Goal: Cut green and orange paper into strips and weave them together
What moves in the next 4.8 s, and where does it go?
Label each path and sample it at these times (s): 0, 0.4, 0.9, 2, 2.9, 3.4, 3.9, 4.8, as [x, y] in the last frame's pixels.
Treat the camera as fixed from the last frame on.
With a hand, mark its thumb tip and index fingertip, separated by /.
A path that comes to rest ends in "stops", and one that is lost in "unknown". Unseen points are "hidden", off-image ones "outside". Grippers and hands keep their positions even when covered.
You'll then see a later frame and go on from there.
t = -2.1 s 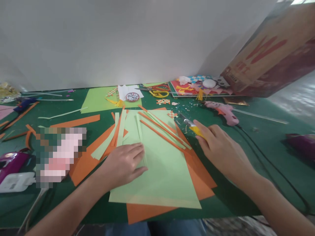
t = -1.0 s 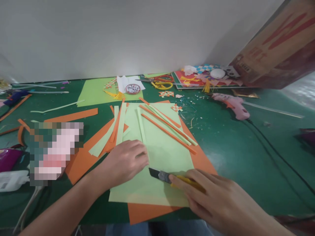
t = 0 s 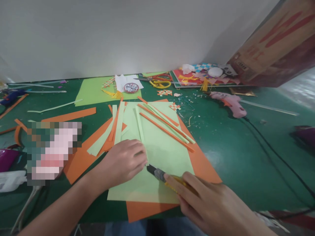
yellow utility knife: [170, 180] [171, 177] [169, 173] [168, 171] [163, 156] [160, 149] [165, 158] [163, 152]
light green paper strip: [141, 133] [141, 133] [141, 132] [141, 132] [141, 131] [140, 131] [144, 140] [144, 141]
left hand: [146, 159]/[144, 162] [148, 160]/[144, 162] [148, 160]/[144, 162] [152, 165]/[145, 145] [152, 165]/[144, 145] [151, 166]/[144, 144] [153, 161]/[150, 153] [153, 161]/[147, 137]
right hand: [183, 191]/[166, 178] [182, 188]/[166, 177] [177, 182]/[163, 167] [176, 180]/[163, 166] [169, 162]/[158, 151] [166, 154]/[156, 145] [171, 165]/[159, 153] [169, 158]/[158, 147]

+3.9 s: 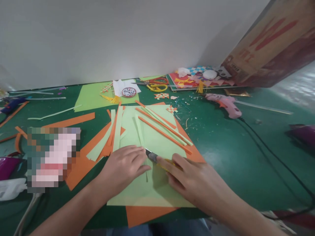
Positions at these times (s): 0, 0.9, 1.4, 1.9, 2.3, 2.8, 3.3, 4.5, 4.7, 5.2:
yellow utility knife: [163, 161] [161, 155] [161, 154] [164, 163] [161, 153] [160, 149] [162, 157] [167, 127] [170, 126] [185, 120]
light green paper strip: [142, 144] [143, 145] [144, 149] [145, 160] [144, 160] [146, 162] [149, 174] [149, 173] [149, 172] [135, 152]
left hand: [151, 165]/[149, 157] [151, 165]/[146, 141] [152, 166]/[149, 145] [150, 163]/[145, 140] [150, 162]/[144, 139] [152, 166]/[145, 142] [149, 160]/[144, 142] [150, 165]/[143, 141] [149, 166]/[142, 139] [138, 146]/[135, 127]
right hand: [169, 169]/[157, 157] [168, 161]/[156, 150] [167, 160]/[156, 150] [170, 170]/[159, 158] [168, 159]/[157, 149] [166, 155]/[156, 146] [168, 163]/[156, 152] [170, 134]/[161, 122] [174, 132]/[166, 121] [185, 123]/[177, 113]

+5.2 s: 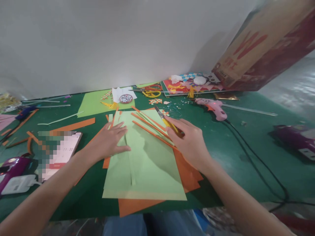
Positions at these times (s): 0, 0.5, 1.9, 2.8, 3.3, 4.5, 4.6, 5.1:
yellow utility knife: [170, 124] [180, 129] [162, 164] [164, 177] [158, 184] [156, 171] stops
light green paper strip: [128, 152] [126, 141] stops
orange paper strip: [155, 136] [154, 135] [133, 142] [133, 144] hidden [133, 143] stops
left hand: [132, 147]/[130, 130] [162, 144]/[163, 147] [138, 160]/[139, 161] [140, 164]/[138, 165] unknown
right hand: [169, 127]/[164, 118] [176, 119]/[171, 115] [171, 165]/[159, 162] [172, 181]/[159, 174] [167, 191]/[156, 182] [163, 177]/[153, 168] stops

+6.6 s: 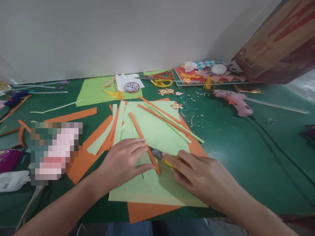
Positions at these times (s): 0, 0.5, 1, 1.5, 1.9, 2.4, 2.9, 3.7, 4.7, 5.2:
yellow utility knife: [168, 159] [174, 170] [172, 168] [168, 157] [173, 169] [173, 168] [168, 153] [170, 158] [177, 158] [178, 157]
orange paper strip: [144, 141] [148, 152] [149, 152] [148, 152] [152, 162] [152, 162] [152, 162] [154, 170] stops
left hand: [156, 167]/[148, 149] [157, 168]/[151, 158] [159, 169]/[149, 148] [158, 168]/[150, 148] [159, 169]/[153, 159] [160, 171]/[149, 143] [161, 171]/[149, 144] [158, 165]/[149, 139] stops
right hand: [175, 166]/[164, 155] [186, 180]/[169, 168] [182, 177]/[168, 164] [174, 163]/[163, 153] [184, 176]/[169, 165] [184, 176]/[169, 164] [174, 158]/[164, 149] [179, 165]/[166, 154] [187, 164]/[172, 155] [188, 164]/[173, 154]

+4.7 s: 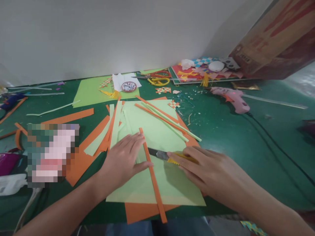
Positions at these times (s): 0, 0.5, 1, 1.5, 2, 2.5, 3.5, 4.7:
yellow utility knife: [173, 157] [175, 157] [172, 155] [168, 151] [165, 145] [165, 145] [161, 139] [174, 117]
left hand: [155, 165]/[146, 140] [156, 165]/[146, 141] [155, 165]/[146, 141] [155, 164]/[146, 141] [153, 159]/[146, 141] [150, 153]/[143, 141] [150, 152]/[143, 141] [160, 181]/[159, 160]
right hand: [183, 163]/[169, 154] [184, 163]/[170, 154] [183, 162]/[169, 153] [176, 155]/[165, 149] [170, 151]/[160, 142] [170, 151]/[160, 142] [166, 142]/[157, 136] [178, 121]/[172, 112]

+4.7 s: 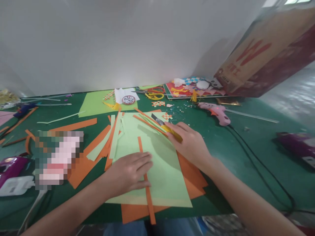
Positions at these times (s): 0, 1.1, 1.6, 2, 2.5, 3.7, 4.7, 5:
yellow utility knife: [166, 128] [168, 128] [168, 128] [168, 128] [168, 129] [167, 129] [158, 136] [164, 132]
orange paper strip: [146, 176] [146, 167] [146, 165] [147, 159] [146, 161] [138, 164] [138, 175] [138, 175]
light green paper strip: [154, 127] [154, 127] [154, 127] [154, 127] [154, 127] [154, 127] [146, 140] [141, 136]
left hand: [154, 183]/[153, 164] [162, 213]/[161, 187] [158, 208]/[157, 184] [159, 199]/[156, 178] [150, 152]/[146, 154] [138, 146]/[139, 136] [151, 156]/[153, 151] [144, 151]/[148, 145]
right hand: [170, 131]/[165, 123] [171, 132]/[166, 123] [171, 132]/[166, 123] [171, 132]/[166, 123] [170, 132]/[166, 123] [174, 138]/[164, 122] [164, 140]/[155, 124] [167, 136]/[161, 123]

